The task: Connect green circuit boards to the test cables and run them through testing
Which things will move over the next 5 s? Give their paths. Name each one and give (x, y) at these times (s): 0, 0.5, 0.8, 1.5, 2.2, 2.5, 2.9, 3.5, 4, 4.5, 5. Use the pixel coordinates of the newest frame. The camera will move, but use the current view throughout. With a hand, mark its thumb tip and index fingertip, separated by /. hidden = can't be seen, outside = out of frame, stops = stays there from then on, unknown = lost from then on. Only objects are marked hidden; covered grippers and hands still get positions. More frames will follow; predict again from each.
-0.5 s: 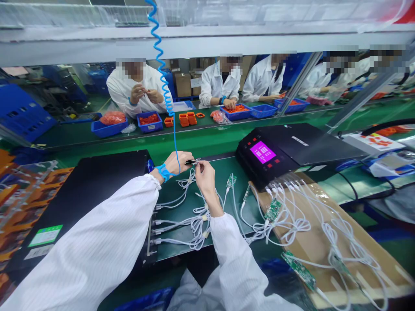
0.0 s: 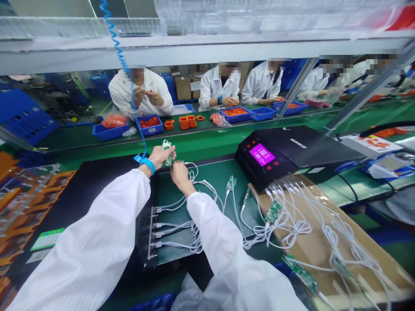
green circuit board: (180, 168) (168, 171) stops
green circuit board: (169, 155) (176, 163) (179, 157) (184, 160) (185, 160) (187, 156) (190, 152) (189, 150) (188, 150) (190, 153) (192, 153)
white test cable: (192, 174) (184, 186) stops
white test cable: (205, 206) (203, 209) (197, 209) (193, 209) (189, 209) stops
left hand: (175, 148)/(173, 150) (179, 159)/(176, 154) (184, 156)/(181, 154) (188, 160)/(182, 156) (189, 158)/(180, 157) (189, 153)/(184, 155) (189, 147)/(184, 150) (188, 146)/(183, 149) (188, 146)/(183, 151) (191, 150)/(185, 153) (191, 150)/(186, 153)
right hand: (172, 166)/(169, 169) (195, 186)/(193, 182) (196, 177)/(198, 177) (201, 170)/(204, 170) (215, 159)/(215, 159) (208, 163)/(209, 162) (197, 164)/(197, 166) stops

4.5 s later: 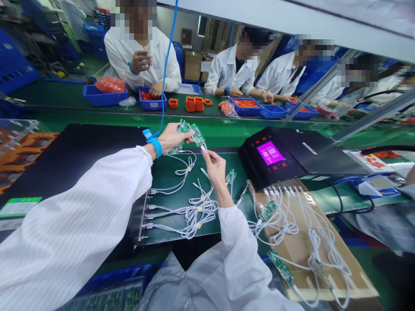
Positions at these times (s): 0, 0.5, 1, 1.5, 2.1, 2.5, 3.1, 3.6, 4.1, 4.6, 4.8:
green circuit board: (198, 136) (200, 137) (203, 139) (204, 140) (204, 141) (206, 143) (206, 146) (206, 146) (204, 148) (213, 143) (186, 142)
white test cable: (205, 198) (204, 198) (202, 197) (203, 197) (202, 196) (205, 196) (206, 197) (211, 197) (206, 198) (206, 196) (209, 175)
left hand: (200, 132)/(192, 135) (200, 133)/(194, 135) (210, 143)/(205, 145) (210, 145)/(207, 146) (209, 144)/(205, 148) (210, 145)/(205, 151) (208, 147)/(206, 153) (210, 147)/(209, 152) (208, 148)/(209, 153) (195, 125)/(189, 128) (182, 123)/(178, 123)
right hand: (203, 150)/(200, 151) (203, 152)/(201, 152) (212, 151)/(211, 144) (214, 150)/(211, 146) (215, 146)/(212, 145) (215, 146)/(213, 146) (214, 147)/(210, 146) (217, 146)/(212, 146) (215, 148)/(210, 147) (216, 139)/(216, 138) (188, 141)/(187, 137)

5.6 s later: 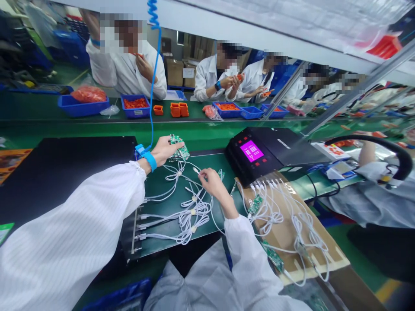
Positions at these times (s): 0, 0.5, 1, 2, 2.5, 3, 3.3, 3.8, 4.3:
green circuit board: (183, 151) (185, 152) (194, 159) (195, 160) (196, 161) (199, 161) (198, 160) (197, 161) (196, 163)
green circuit board: (174, 140) (176, 140) (182, 146) stops
left hand: (186, 144)/(181, 143) (186, 144)/(183, 146) (198, 155)/(188, 154) (199, 154)/(190, 153) (199, 157)/(189, 156) (202, 157)/(192, 154) (201, 155)/(191, 152) (201, 158)/(191, 153) (200, 158)/(190, 157)
right hand: (198, 176)/(196, 176) (200, 185)/(197, 183) (204, 173)/(201, 176) (204, 171)/(198, 174) (204, 171)/(199, 173) (205, 170)/(199, 172) (207, 170)/(201, 172) (203, 172)/(198, 174) (201, 172)/(197, 175)

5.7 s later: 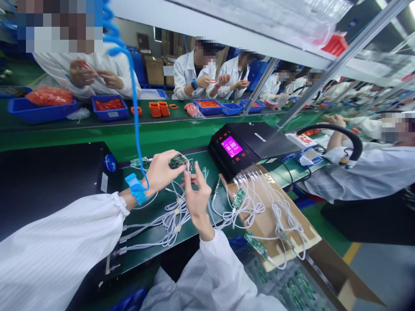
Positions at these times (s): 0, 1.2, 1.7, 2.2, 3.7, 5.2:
left hand: (187, 164)/(187, 162) (188, 166)/(186, 167) (187, 166)/(186, 167) (187, 166)/(188, 168) (186, 168)/(186, 174) (174, 161)/(173, 162)
right hand: (187, 173)/(189, 163) (192, 173)/(192, 171) (192, 170)/(190, 168) (193, 168)/(191, 166) (191, 169)/(189, 166) (176, 198)/(177, 200)

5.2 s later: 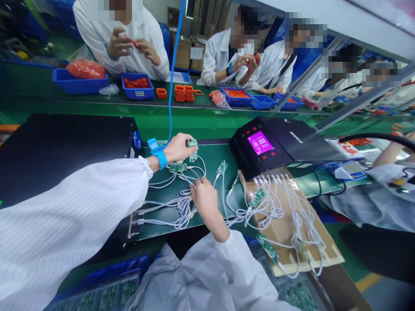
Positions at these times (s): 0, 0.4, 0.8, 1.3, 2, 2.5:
green circuit board: (193, 149) (202, 158) (203, 159) (204, 162) (200, 164) (199, 165)
left hand: (197, 148)/(196, 148) (205, 158)/(201, 155) (205, 158)/(202, 153) (208, 162)/(202, 157) (204, 163)/(199, 158) (203, 168)/(199, 161)
right hand: (192, 185)/(192, 187) (197, 190)/(196, 185) (216, 182)/(214, 183) (213, 181)/(207, 183) (207, 183)/(201, 185) (205, 184)/(199, 186)

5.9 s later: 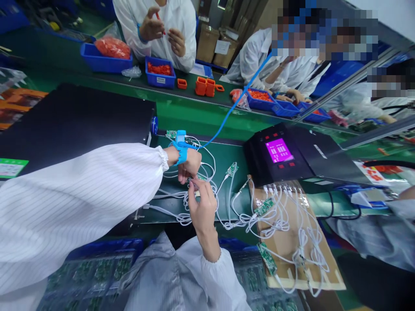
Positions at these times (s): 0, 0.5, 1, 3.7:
green circuit board: (198, 181) (196, 186) hidden (192, 188)
right hand: (192, 186)/(189, 182) (193, 184)/(190, 182) (183, 180)/(178, 178) (190, 264)/(182, 255)

